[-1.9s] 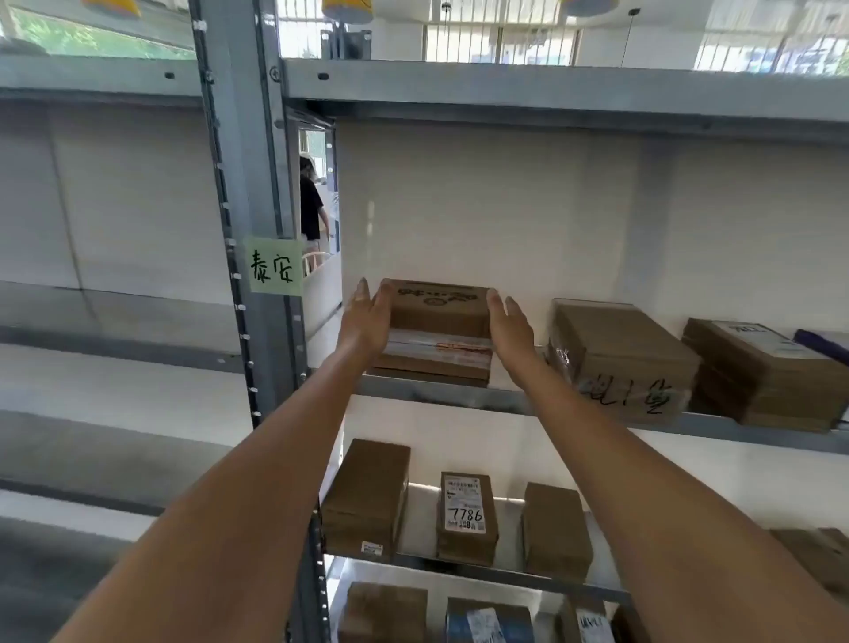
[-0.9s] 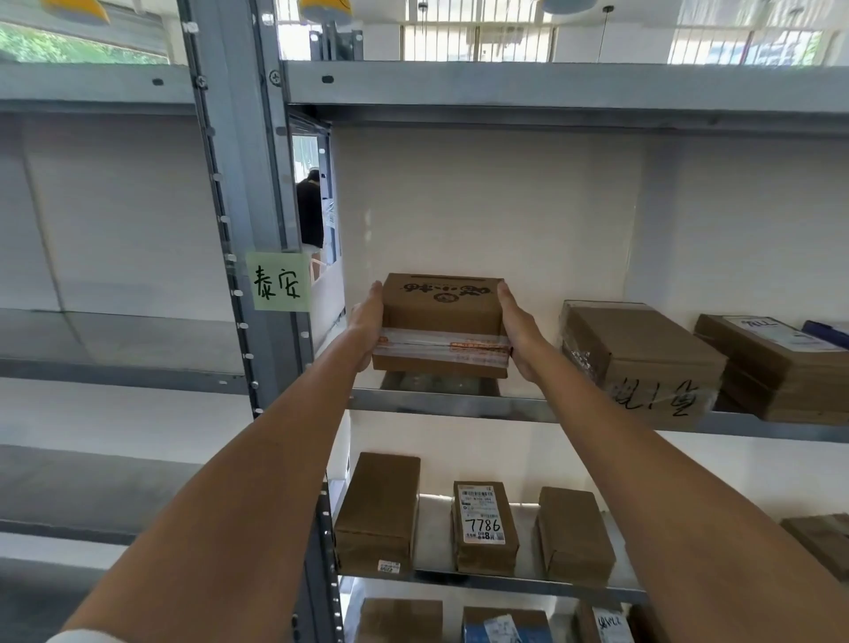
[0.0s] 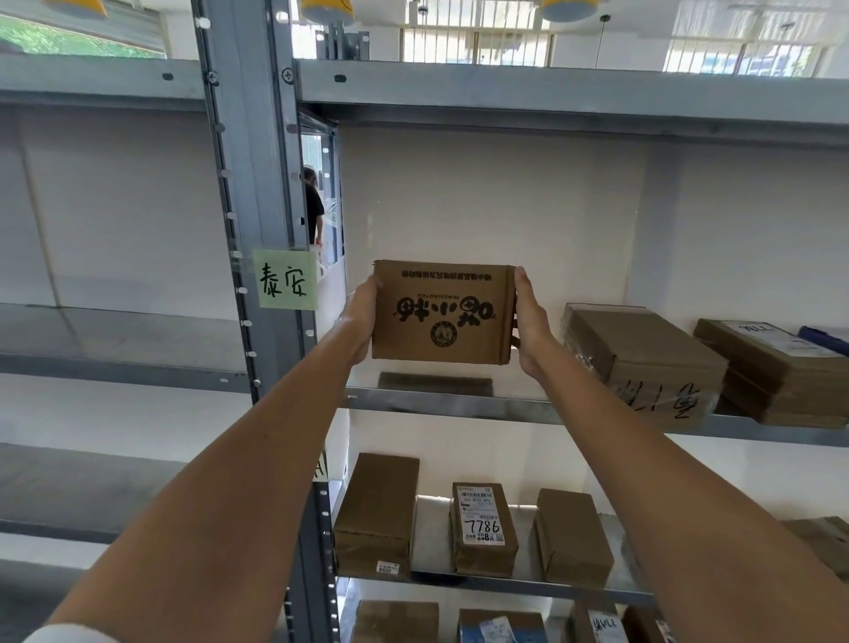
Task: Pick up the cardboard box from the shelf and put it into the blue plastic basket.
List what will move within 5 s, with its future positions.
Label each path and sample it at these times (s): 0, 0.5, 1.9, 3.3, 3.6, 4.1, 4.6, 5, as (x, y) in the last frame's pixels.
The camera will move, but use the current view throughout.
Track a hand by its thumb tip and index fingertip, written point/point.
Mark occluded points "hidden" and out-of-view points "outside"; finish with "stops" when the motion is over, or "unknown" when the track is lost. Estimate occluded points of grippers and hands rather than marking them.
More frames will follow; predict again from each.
brown cardboard box with printed logo and white note: (443, 312) (450, 311) (458, 295) (485, 340) (540, 354) (630, 389) outside outside
left hand: (377, 284)/(396, 290) (378, 253)/(389, 275) (398, 301)/(398, 273) (439, 299)/(461, 296) (488, 309)/(518, 312) (575, 325)/(614, 338) outside outside
right hand: (518, 272)/(491, 292) (528, 264)/(496, 283) (516, 312)/(507, 302) (551, 313)/(516, 322) (616, 325)/(578, 328) (741, 359)/(674, 362) outside unknown

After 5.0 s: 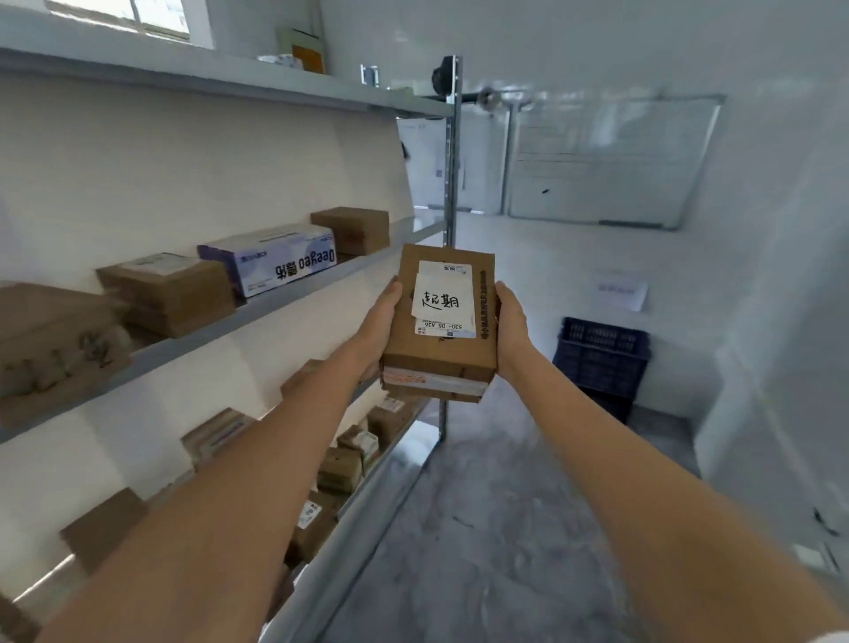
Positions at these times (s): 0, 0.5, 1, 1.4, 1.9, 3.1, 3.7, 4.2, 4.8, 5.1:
brown cardboard box with printed logo and white note: (442, 322) (521, 325) (561, 320) (580, 301) (606, 288) (620, 254) (608, 270) (598, 301) (585, 342) (578, 351)
left hand: (396, 285)/(424, 296) (493, 297)/(512, 306) (537, 298)/(552, 305) (563, 284)/(574, 289) (588, 275)/(597, 280) (606, 250)/(612, 253) (595, 269)/(597, 270) (589, 293)/(587, 302) (573, 337)/(571, 340) (566, 344)/(564, 345)
right hand: (496, 288)/(470, 297) (571, 311)/(555, 315) (597, 309)/(586, 314) (612, 295)/(604, 303) (632, 283)/(623, 291) (639, 254)/(630, 256) (622, 267)/(614, 273) (609, 300)/(603, 304) (594, 341)/(589, 344) (586, 349)/(581, 354)

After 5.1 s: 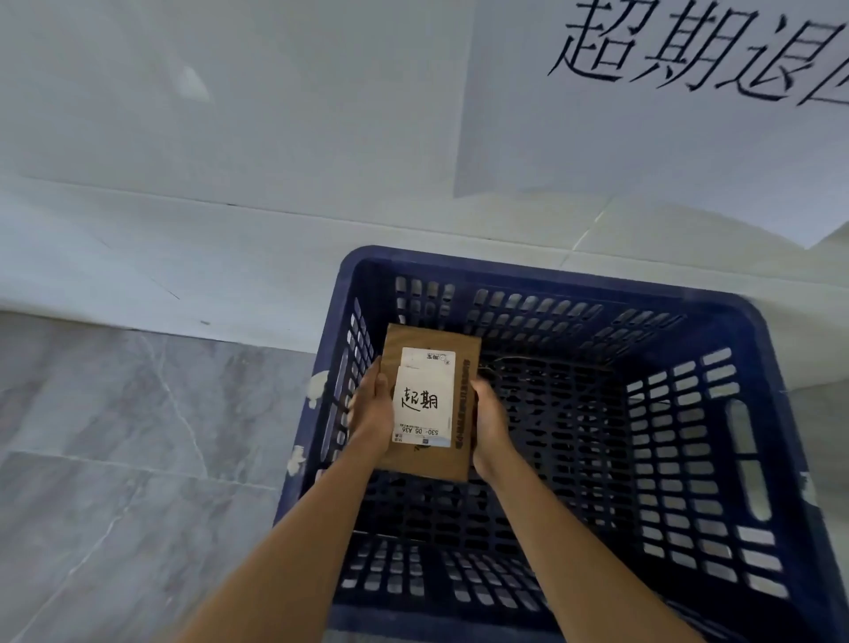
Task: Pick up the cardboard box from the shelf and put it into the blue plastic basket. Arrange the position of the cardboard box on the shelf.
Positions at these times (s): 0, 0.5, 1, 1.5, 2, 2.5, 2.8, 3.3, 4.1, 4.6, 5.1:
brown cardboard box with printed logo and white note: (428, 402) (428, 399) (427, 422) (427, 422) (427, 422) (427, 422) (427, 422) hidden hidden hidden hidden
left hand: (377, 369)/(376, 355) (385, 373)/(368, 345) (443, 314)/(411, 246) unknown
right hand: (464, 382)/(445, 393) (460, 379)/(445, 390) (550, 327)/(577, 299) unknown

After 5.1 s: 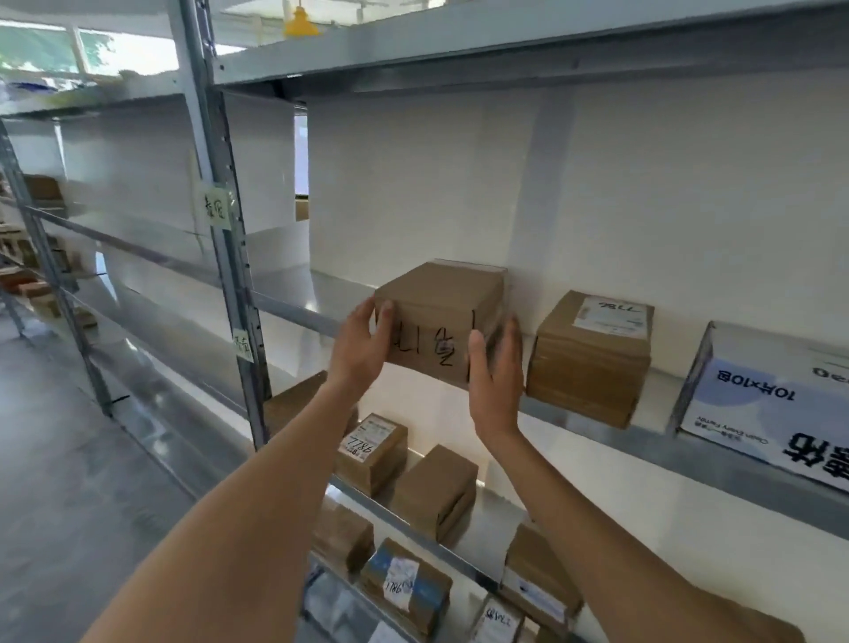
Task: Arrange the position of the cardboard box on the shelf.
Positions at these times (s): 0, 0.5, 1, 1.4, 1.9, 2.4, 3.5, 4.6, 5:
brown cardboard box with black handwriting: (439, 318) (431, 310) (435, 245) (435, 241) (415, 260) (434, 280) (432, 226) (418, 285) (411, 304)
left hand: (392, 298)/(392, 309) (388, 293)/(403, 292) (353, 209)/(395, 205) (361, 205)/(398, 202) (417, 193)/(440, 192) (445, 229)/(472, 234) (354, 209)/(402, 220) (360, 231)/(398, 255) (359, 245)/(399, 277)
right hand: (475, 330)/(511, 311) (469, 307)/(472, 315) (504, 228)/(483, 231) (491, 203)/(480, 219) (462, 265)/(458, 291) (520, 272)/(455, 329) (504, 265)/(501, 264) (463, 291)/(443, 292) (448, 296)/(433, 306)

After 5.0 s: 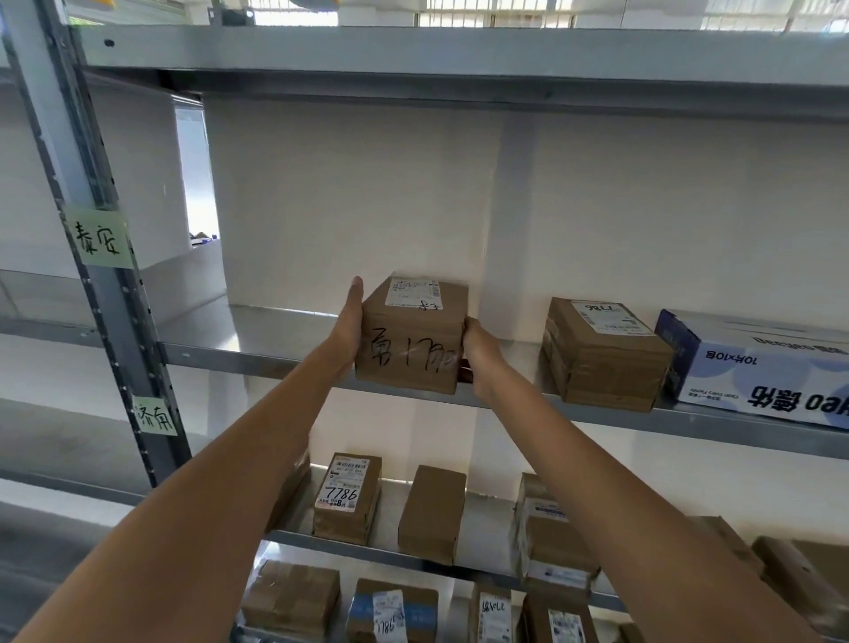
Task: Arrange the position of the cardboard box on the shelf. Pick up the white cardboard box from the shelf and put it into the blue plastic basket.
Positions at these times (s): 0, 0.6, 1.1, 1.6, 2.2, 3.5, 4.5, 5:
small brown cardboard box with 7786 label: (605, 353) (611, 354) (609, 316) (573, 321) (513, 343) stops
white and blue Deeyeo cardboard box: (759, 367) (759, 367) (759, 367) (759, 367) (759, 367) (805, 332) (810, 317) (818, 318)
left hand: (361, 278)/(399, 306) (572, 296)/(576, 315) (575, 321)/(576, 299) (541, 295)/(560, 297) (580, 254)/(561, 223) (675, 302)/(690, 299) (692, 276)/(718, 289) (723, 267)/(679, 296)
right hand: (461, 321)/(441, 331) (667, 307)/(662, 325) (665, 334)/(646, 315) (636, 298)/(603, 311) (659, 296)/(642, 310) outside outside outside

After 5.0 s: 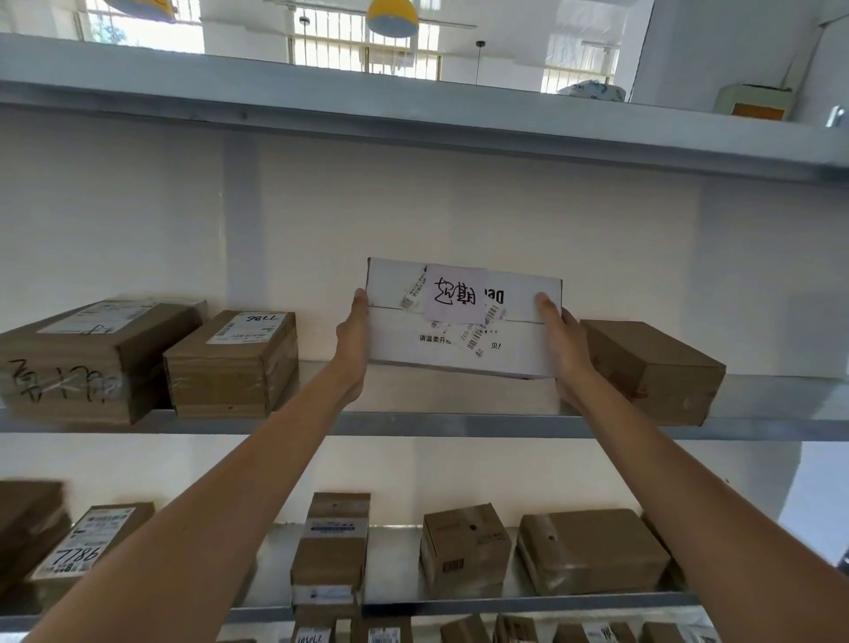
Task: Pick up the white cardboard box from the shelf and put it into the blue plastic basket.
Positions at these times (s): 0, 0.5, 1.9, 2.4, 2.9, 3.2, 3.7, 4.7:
white and blue Deeyeo cardboard box: (462, 318) (481, 348) outside outside outside outside outside outside
left hand: (366, 277)/(379, 305) (386, 306)/(417, 317) outside outside outside outside outside outside
right hand: (540, 295)/(532, 307) (587, 324)/(563, 343) outside unknown

